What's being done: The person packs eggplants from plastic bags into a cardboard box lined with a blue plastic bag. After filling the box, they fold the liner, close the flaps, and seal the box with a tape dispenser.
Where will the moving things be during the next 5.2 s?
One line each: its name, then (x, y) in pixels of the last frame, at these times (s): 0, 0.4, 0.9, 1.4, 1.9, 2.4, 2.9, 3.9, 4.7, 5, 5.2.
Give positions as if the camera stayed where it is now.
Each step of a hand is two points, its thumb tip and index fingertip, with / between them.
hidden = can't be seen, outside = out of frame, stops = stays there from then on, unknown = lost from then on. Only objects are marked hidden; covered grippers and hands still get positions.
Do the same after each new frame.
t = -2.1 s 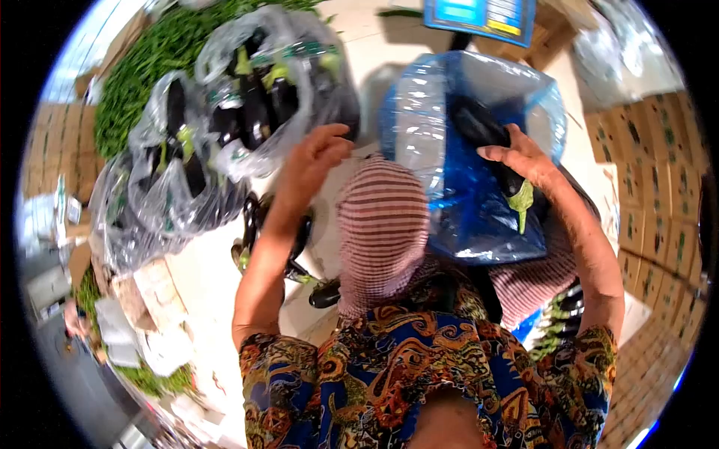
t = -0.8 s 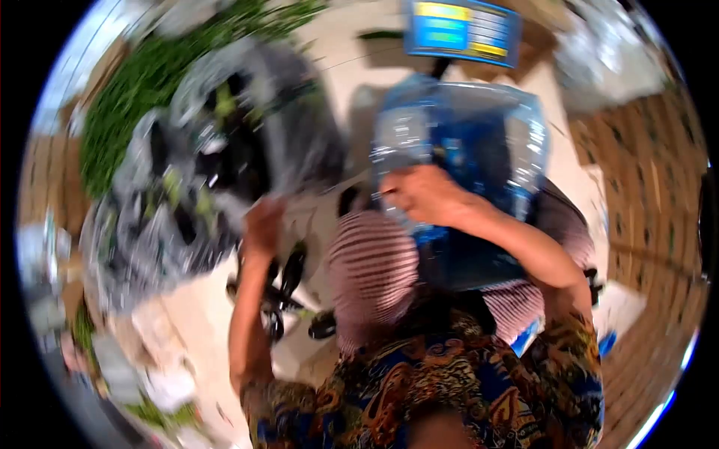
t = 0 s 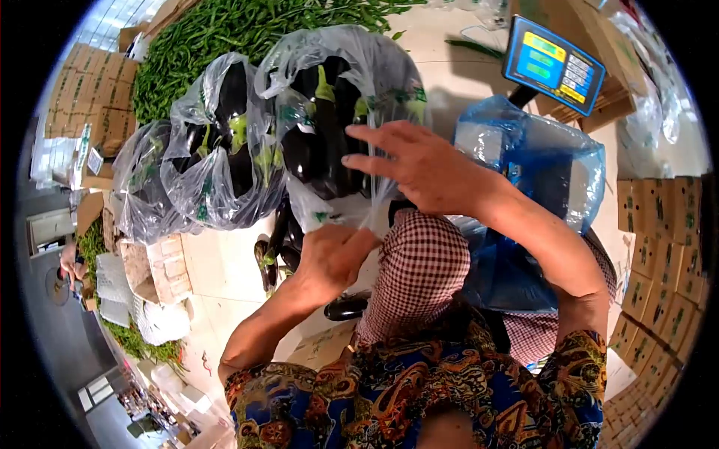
large clear plastic bag of eggplants: (340, 121) (330, 124) (342, 122) (350, 113) (339, 95) (351, 122) (343, 130) (335, 126) (340, 134) (340, 130) (375, 134)
thick dark eggplant with long green stem: hidden hidden hidden hidden hidden hidden hidden (344, 130) (359, 169) (348, 167) (278, 102)
left hand: (362, 244)/(367, 244) (270, 223)/(270, 213) (271, 165)/(284, 168) (264, 127)/(271, 134) (254, 62)/(262, 73) (251, 191)/(265, 196) (218, 167)/(214, 161) (356, 143)/(327, 110) (361, 198)/(367, 122) (350, 206)/(342, 123) (251, 132)/(226, 65)
right hand: (394, 173)/(360, 159) (388, 158)/(374, 152) (410, 158)/(416, 136) (423, 119)/(444, 122) (386, 124)/(394, 123) (434, 137)/(419, 142) (419, 153)/(419, 161) (386, 192)/(398, 175) (373, 105)/(377, 64) (405, 50)/(407, 28) (429, 92)/(418, 104)

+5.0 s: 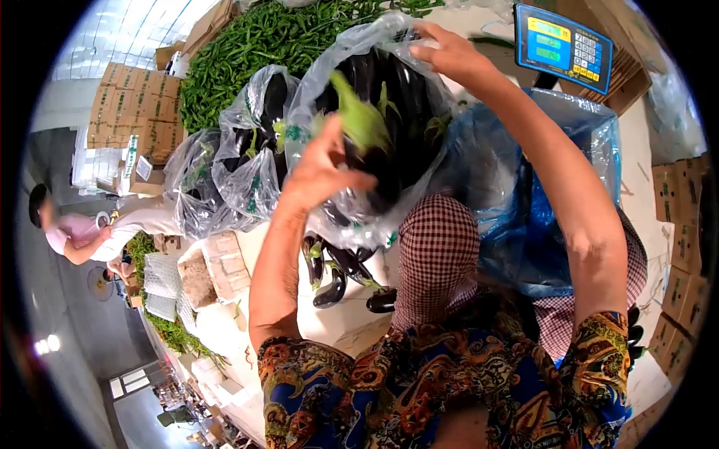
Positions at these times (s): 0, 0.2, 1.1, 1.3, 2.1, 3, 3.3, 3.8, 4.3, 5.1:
large clear plastic bag of eggplants: (365, 123) (392, 121) stops
thick dark eggplant with long green stem: (371, 152) (306, 100) (560, 185) (553, 195) (546, 185) (549, 195) stops
curved glossy eggplant with a scar: hidden hidden hidden hidden hidden (364, 115) (391, 155) (609, 223) (632, 238) (636, 253)
cardboard box with blue plastic liner: (530, 185) (530, 185) (530, 185) (530, 185) (536, 188) (545, 197) stops
left hand: (372, 182)/(363, 116) (285, 122)/(263, 75) (589, 214)/(569, 195) (568, 204)/(560, 212) (553, 219)/(541, 213) (337, 110)/(357, 120) (299, 172)/(359, 170) (459, 142)/(512, 193) (571, 232)/(570, 230) (580, 278)/(593, 205)
right hand: (410, 50)/(413, 31) (435, 83)/(432, 96) (578, 133)/(556, 136) (582, 154)/(587, 140) (579, 178)/(602, 158) (604, 169)/(611, 154) (589, 178)/(589, 159) (644, 176)/(610, 157) (667, 191)/(636, 181) (674, 224)/(654, 203)

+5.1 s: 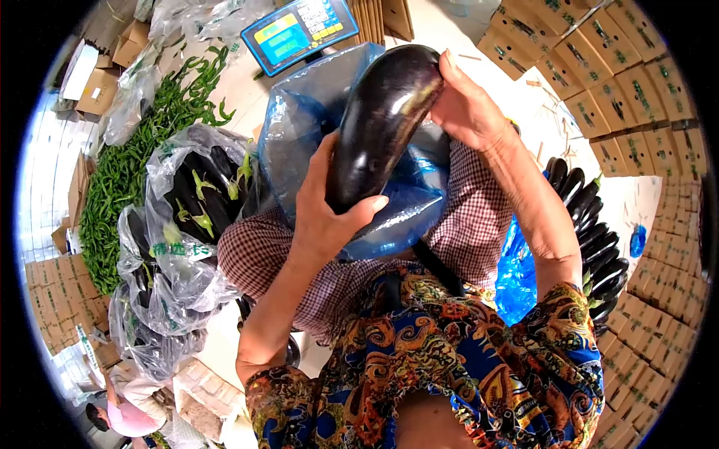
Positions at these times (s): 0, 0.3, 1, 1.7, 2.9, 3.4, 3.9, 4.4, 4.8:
curved glossy eggplant with a scar: (380, 126) (394, 120) (380, 118) (243, 362) (277, 346) stops
long eggplant with a yellowish patch: hidden hidden hidden hidden (207, 204) (213, 207) (132, 199) (320, 149) (355, 151)
left hand: (383, 199)/(335, 133) (394, 194)/(345, 132) (390, 190)/(341, 132) (242, 353)/(247, 357) (238, 232)/(202, 217) (225, 203)/(205, 204) (109, 210)/(102, 189) (303, 106)/(303, 104) (338, 96)/(346, 104)
right hand: (442, 52)/(404, 63) (450, 47)/(393, 54) (417, 98)/(391, 65) (351, 182)/(344, 165) (361, 200)/(345, 180) (366, 207)/(349, 190) (346, 202)/(337, 187) (364, 158)/(340, 150) (371, 159)/(370, 151)

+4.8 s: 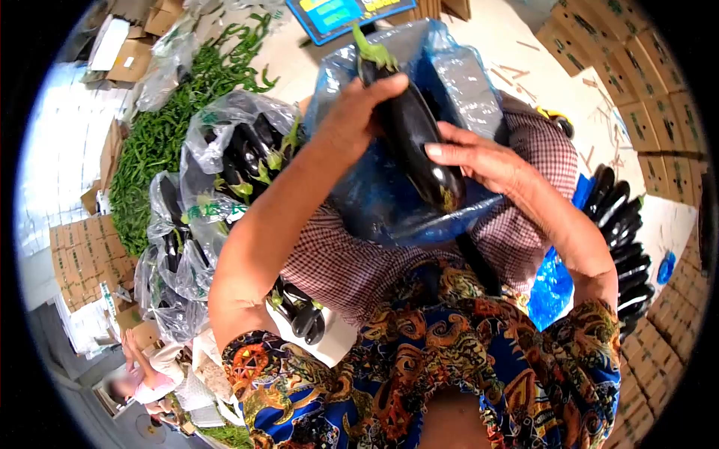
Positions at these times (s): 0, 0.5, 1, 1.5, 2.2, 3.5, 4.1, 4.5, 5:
long eggplant with a yellowish patch: (412, 135) (449, 125) (488, 118) (451, 82) (493, 152) (395, 155) (397, 154) (396, 151) (391, 154)
left hand: (400, 75)/(406, 83) (410, 64)/(422, 73) (424, 143)/(441, 76) (419, 144)/(429, 94) (342, 133)/(355, 110) (343, 125)/(341, 121) (346, 121)/(342, 122) (348, 122)/(347, 121) (262, 153)/(264, 150)
right hand: (430, 146)/(426, 135) (486, 104)/(447, 120) (516, 84)/(458, 126) (518, 73)/(465, 100) (497, 148)/(483, 124) (389, 182)/(410, 158) (389, 184)/(416, 153) (385, 171)/(429, 150) (410, 199)/(415, 148)

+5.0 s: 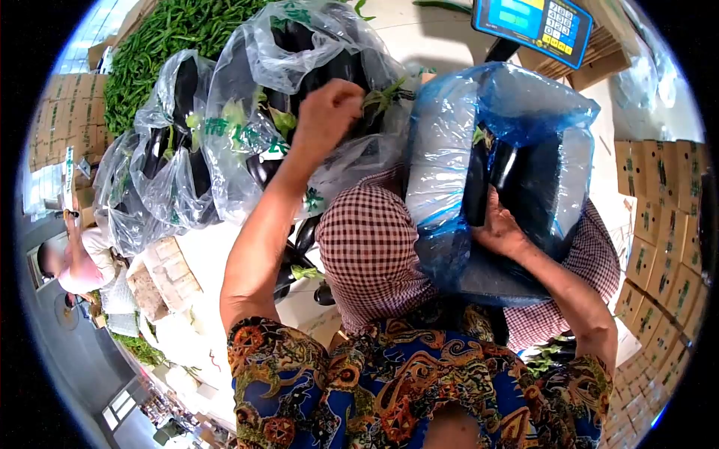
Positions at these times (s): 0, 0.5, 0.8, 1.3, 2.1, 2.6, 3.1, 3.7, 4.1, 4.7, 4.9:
curved eggplant with a scarred tip: (376, 95) (376, 108) (340, 115) (441, 116) (579, 190) (583, 212) (573, 219) (579, 217) (582, 219) (585, 212) (438, 236)
left hand: (358, 99)/(357, 95) (386, 114)/(380, 89) (337, 110)/(333, 74) (347, 12)/outside (561, 90)/(569, 101) (580, 115)/(586, 134) (563, 110)/(566, 127) (572, 111)/(571, 125) (566, 90)/(576, 94) (573, 77)/(575, 79) (490, 51)/(474, 14)
right hand: (470, 229)/(494, 183) (478, 231)/(497, 185) (473, 229)/(489, 187) (519, 183)/(494, 170) (580, 236)/(574, 186) (562, 254)/(558, 192) (598, 222)/(554, 197) (576, 246)/(560, 184) (547, 270)/(571, 178) (533, 246)/(571, 181) (528, 221)/(526, 192)

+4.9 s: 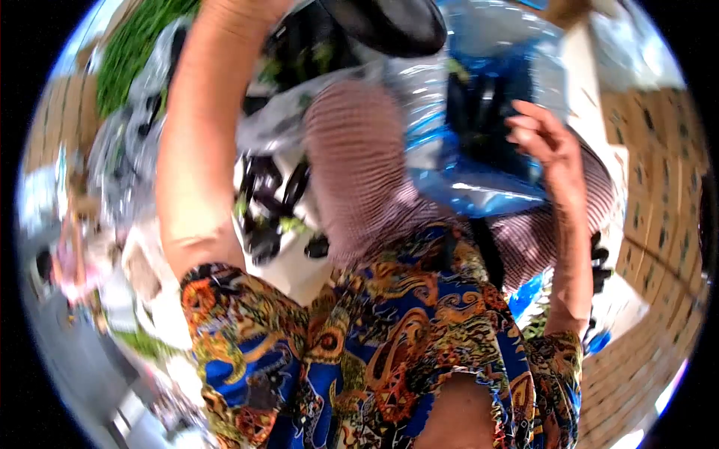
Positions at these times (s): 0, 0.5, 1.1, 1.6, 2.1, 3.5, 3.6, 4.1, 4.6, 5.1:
curved eggplant with a scarred tip: (382, 20) (257, 226) (270, 241) (270, 241) (270, 241) hidden hidden hidden hidden hidden
straight dark eggplant with long green stem: hidden hidden (281, 44) (321, 29) (322, 32) (540, 93) (539, 94) (528, 91) (531, 76) (521, 83)
right hand: (521, 128)/(516, 106) (481, 161)/(475, 135) (486, 157)/(480, 128) (490, 160)/(481, 134) (496, 156)/(488, 129) (536, 147)/(521, 136) (531, 155)/(515, 144) (515, 171)/(518, 172) (519, 72)/(508, 86) (512, 76)/(503, 90)

